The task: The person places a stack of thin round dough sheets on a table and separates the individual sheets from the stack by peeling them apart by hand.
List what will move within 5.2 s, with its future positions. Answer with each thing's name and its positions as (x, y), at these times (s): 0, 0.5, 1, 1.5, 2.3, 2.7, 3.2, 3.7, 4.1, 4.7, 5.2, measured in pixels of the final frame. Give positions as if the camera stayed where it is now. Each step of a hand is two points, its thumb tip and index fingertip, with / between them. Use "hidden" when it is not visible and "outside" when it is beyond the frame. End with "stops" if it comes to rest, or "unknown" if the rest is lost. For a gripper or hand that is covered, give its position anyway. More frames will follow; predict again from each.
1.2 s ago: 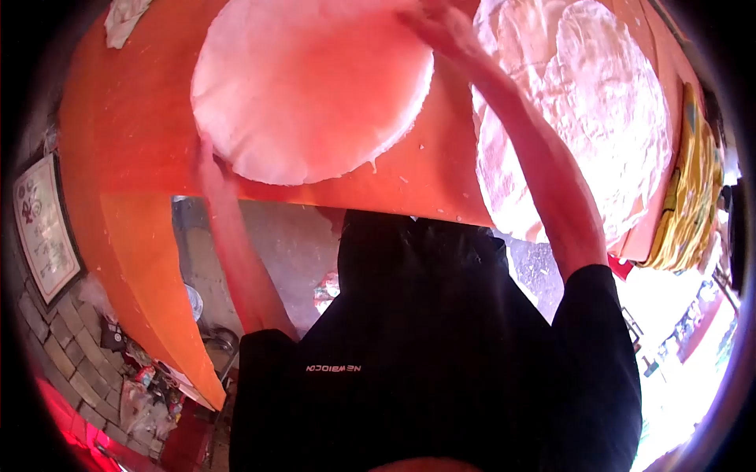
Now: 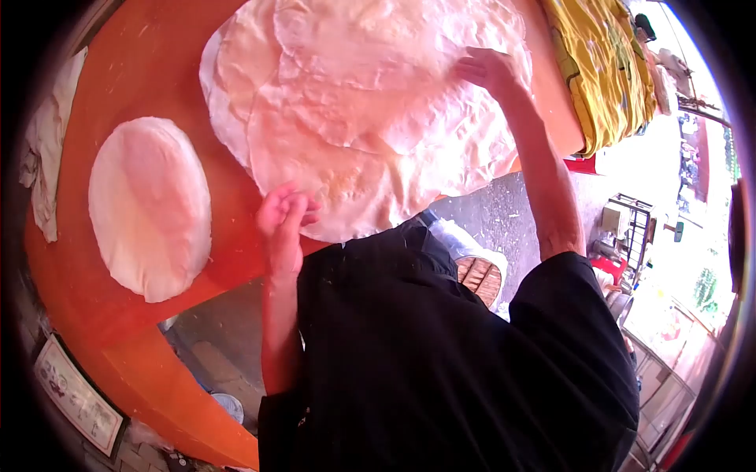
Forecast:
thin floppy bunch of round dough sheets: (369, 68) (371, 36) (404, 70) (408, 84) (366, 114) (325, 154) (307, 178) (403, 70) (400, 79) (398, 87) (413, 77)
left hand: (296, 198)/(293, 185) (348, 150)/(351, 149) (354, 145)/(353, 146) (364, 127)/(365, 139) (286, 209)/(284, 206) (298, 224)/(314, 208) (305, 214)/(322, 189) (325, 182)/(330, 174) (365, 146)/(368, 145) (386, 136)/(387, 138) (379, 124)/(388, 125)
right hand: (473, 46)/(466, 49) (446, 9)/(441, 15) (465, 89)/(460, 96) (452, 111)/(450, 129) (443, 135)/(431, 127) (387, 210)/(388, 208) (378, 216)/(367, 196) (447, 61)/(449, 51) (493, 10)/(496, 3) (465, 106)/(456, 100) (466, 106)/(458, 103)

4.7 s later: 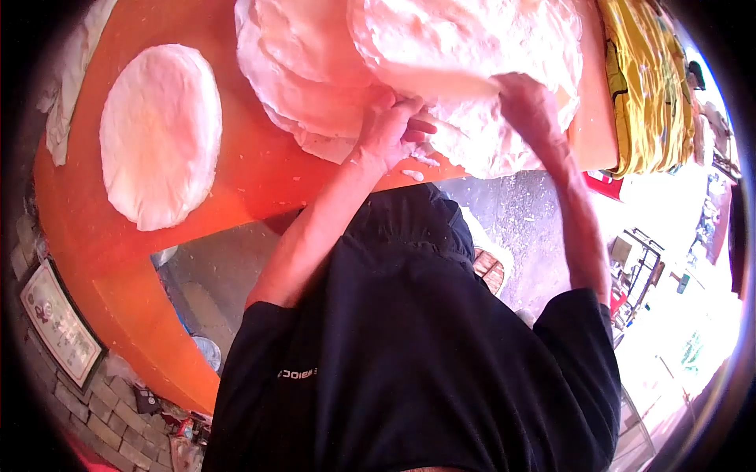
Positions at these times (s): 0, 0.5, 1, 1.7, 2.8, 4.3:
thin floppy bunch of round dough sheets: (443, 41) (461, 36) (453, 48) (447, 44) (609, 38) outside
left hand: (420, 95)/(421, 98) (415, 81)/(424, 84) (407, 73)/(428, 77) (405, 74)/(421, 72) (325, 81)/(332, 84) (346, 100)/(357, 99)
right hand: (508, 86)/(500, 77) (510, 85)/(501, 81) (477, 112)/(479, 91) (452, 87)/(450, 75) unknown

